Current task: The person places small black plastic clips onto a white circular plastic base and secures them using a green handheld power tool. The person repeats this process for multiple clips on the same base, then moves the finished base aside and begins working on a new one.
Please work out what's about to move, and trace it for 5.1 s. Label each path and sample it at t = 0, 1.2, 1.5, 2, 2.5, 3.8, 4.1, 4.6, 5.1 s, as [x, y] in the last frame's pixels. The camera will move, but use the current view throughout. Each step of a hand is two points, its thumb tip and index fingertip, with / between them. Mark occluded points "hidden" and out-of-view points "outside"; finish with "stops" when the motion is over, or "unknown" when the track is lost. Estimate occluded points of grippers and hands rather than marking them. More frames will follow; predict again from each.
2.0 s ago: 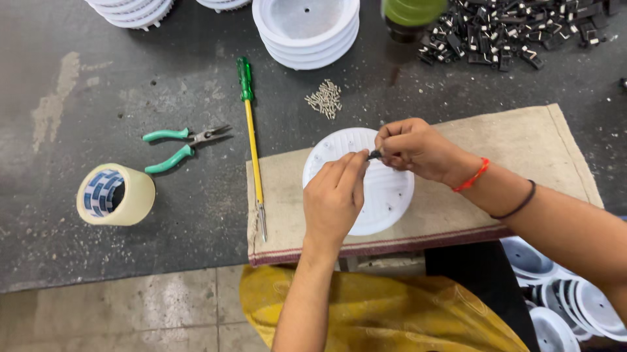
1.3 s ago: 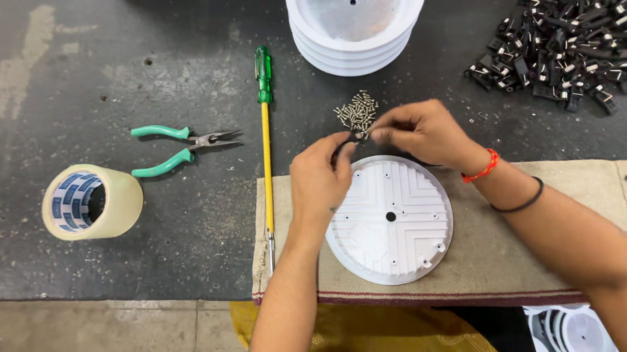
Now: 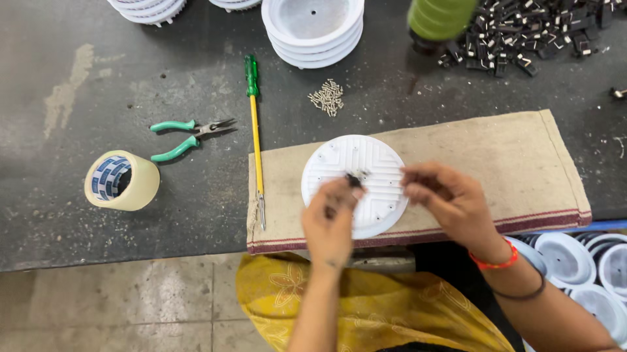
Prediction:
white circular plastic base: [355, 186] [355, 186] [355, 186] [346, 176] stops
small black plastic clip: [354, 181] [398, 212] [396, 210] [405, 209] [405, 263] [380, 210] [382, 212] hidden hidden
left hand: [357, 197]/[352, 187] [391, 216]/[392, 213] [388, 214]/[391, 212] [358, 206]/[350, 197] [399, 278]/[397, 266] [375, 210]/[360, 199] [374, 210]/[361, 189] [365, 196]/[370, 188] [360, 195]/[364, 188]
right hand: [411, 189]/[403, 172] [413, 210]/[408, 207] [416, 209]/[405, 201] [418, 218]/[412, 220] [418, 271]/[412, 262] [379, 225]/[389, 213] [381, 225]/[389, 211] [378, 228]/[371, 211] [374, 221]/[376, 214]

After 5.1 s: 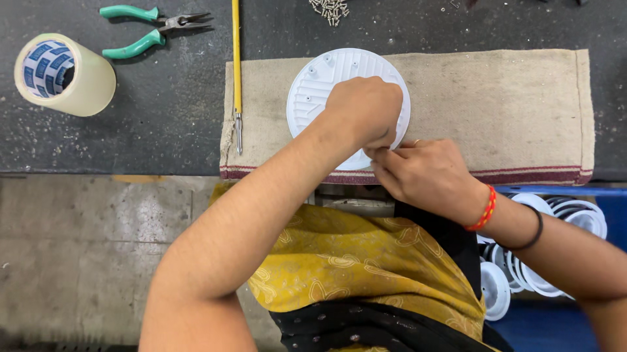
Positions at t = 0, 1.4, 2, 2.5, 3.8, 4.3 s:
small silver screw: hidden hidden hidden hidden [399, 123] [388, 134]
left hand: [366, 135]/[371, 128] [367, 140]/[368, 129] [382, 146]/[375, 141] stops
right hand: [380, 166]/[382, 158] [375, 175]/[379, 164] [384, 21]/[382, 13] [351, 14]/[358, 8] [406, 127]/[404, 122] [400, 138]/[397, 134]

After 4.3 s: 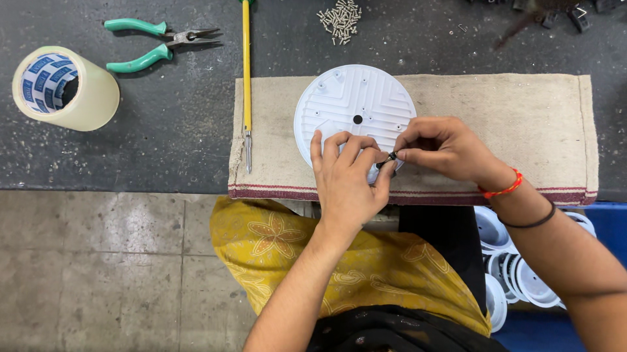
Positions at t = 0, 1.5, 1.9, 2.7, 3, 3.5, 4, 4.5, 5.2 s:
small black plastic clip: [389, 161] [393, 162] [391, 161] [386, 159] [385, 159] [380, 152] [383, 151] [394, 155] [394, 155]
green electric screwdriver: hidden outside [602, 64] [547, 92] [543, 93] [535, 92] [543, 75] [621, 32] [623, 56]
left hand: [390, 166]/[383, 161] [390, 160]/[382, 157] [389, 161]/[381, 158] [389, 161]/[381, 158] [390, 160]/[380, 157] [388, 158]/[379, 155] [390, 152]/[381, 151] [324, 51]/[323, 43] [326, 34]/[329, 33]
right hand: [403, 157]/[400, 153] outside [525, 63]/[555, 42] [485, 94]/[508, 79] [477, 100]/[500, 80] [444, 99]/[484, 74] [433, 104]/[463, 79] [547, 53]/[582, 26] [560, 67]/[599, 35]

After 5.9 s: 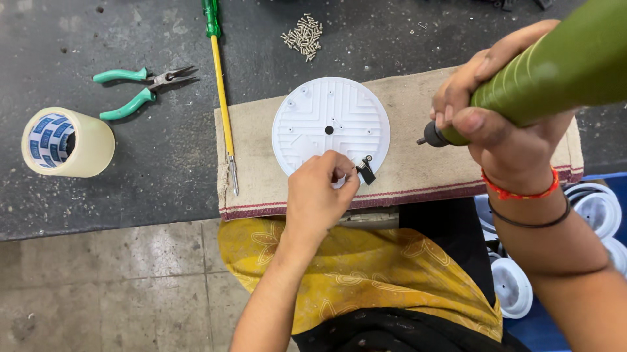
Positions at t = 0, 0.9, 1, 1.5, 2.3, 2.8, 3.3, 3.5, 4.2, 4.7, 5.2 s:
green electric screwdriver: [549, 73] [549, 87] [549, 86] [535, 88] [530, 93] [484, 85] [433, 87] [424, 83] [415, 82] [404, 78] [447, 105]
left hand: [353, 173]/[347, 169] [352, 176]/[346, 171] [350, 176]/[346, 171] [348, 161]/[345, 153] [345, 154]/[341, 152] [357, 176]/[340, 150] stops
right hand: [457, 112]/[496, 71] [456, 122]/[495, 81] [455, 125]/[490, 86] [443, 136]/[474, 95] [435, 140]/[465, 102] [386, 128]/[413, 99] [371, 121]/[389, 97] [364, 119]/[382, 93] [351, 121]/[366, 92] [342, 126]/[354, 93] [451, 120]/[451, 65]

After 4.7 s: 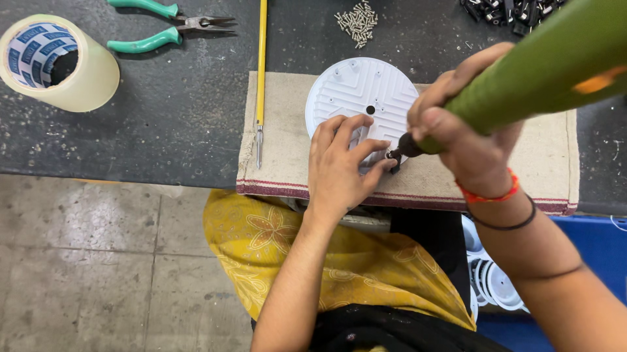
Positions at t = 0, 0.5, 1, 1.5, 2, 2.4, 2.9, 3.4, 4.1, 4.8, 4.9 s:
green electric screwdriver: [534, 74] [569, 104] hidden hidden hidden hidden [572, 96] [544, 97] [527, 111] [540, 108] [548, 103]
left hand: [391, 164]/[383, 146] [391, 167]/[386, 141] [388, 169]/[384, 135] [387, 171]/[380, 137] [386, 170]/[381, 144] [387, 167]/[382, 142] [396, 156]/[395, 147] [386, 149]/[388, 145] [381, 148]/[385, 144] [371, 144]/[377, 122] [373, 144]/[380, 125]
right hand: [433, 109]/[465, 78] [587, 123]/[579, 75] [420, 158]/[416, 145] [399, 170]/[398, 154] [404, 160]/[403, 150] [455, 171]/[467, 148] [542, 78]/[569, 53] [527, 89]/[554, 66] [496, 99]/[529, 79] [447, 127]/[484, 100] [440, 123]/[476, 96]

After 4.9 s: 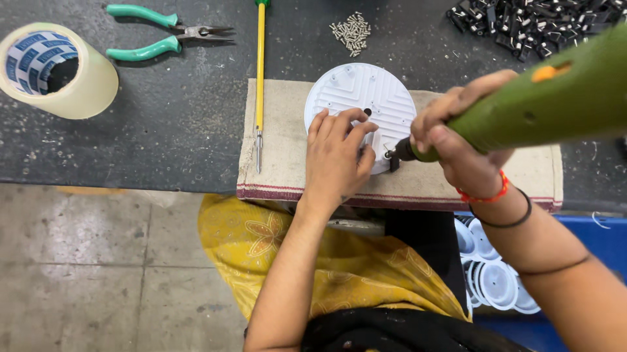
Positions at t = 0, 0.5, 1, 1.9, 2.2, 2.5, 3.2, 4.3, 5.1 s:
white circular plastic base: [362, 118] [370, 140] [403, 179] [372, 145] [355, 121] [369, 113] [366, 119] stops
small black plastic clip: [394, 160] [388, 191] [399, 218] [321, 143] [325, 108] [331, 67] [339, 68] stops
green electric screwdriver: [534, 106] outside outside hidden hidden hidden hidden hidden hidden
left hand: [368, 147]/[374, 129] [391, 203]/[385, 168] [403, 232]/[388, 190] [331, 116]/[333, 102] [346, 99]/[334, 68] [400, 130]/[397, 100] [388, 188]/[386, 172] [369, 183]/[371, 189] [400, 187]/[378, 182]
right hand: [433, 126]/[466, 101] [540, 51]/[538, 11] [469, 190]/[473, 112] [416, 206]/[426, 188] [481, 41]/[483, 33] outside [399, 184]/[398, 176] [400, 194]/[391, 181] [399, 198]/[402, 186]

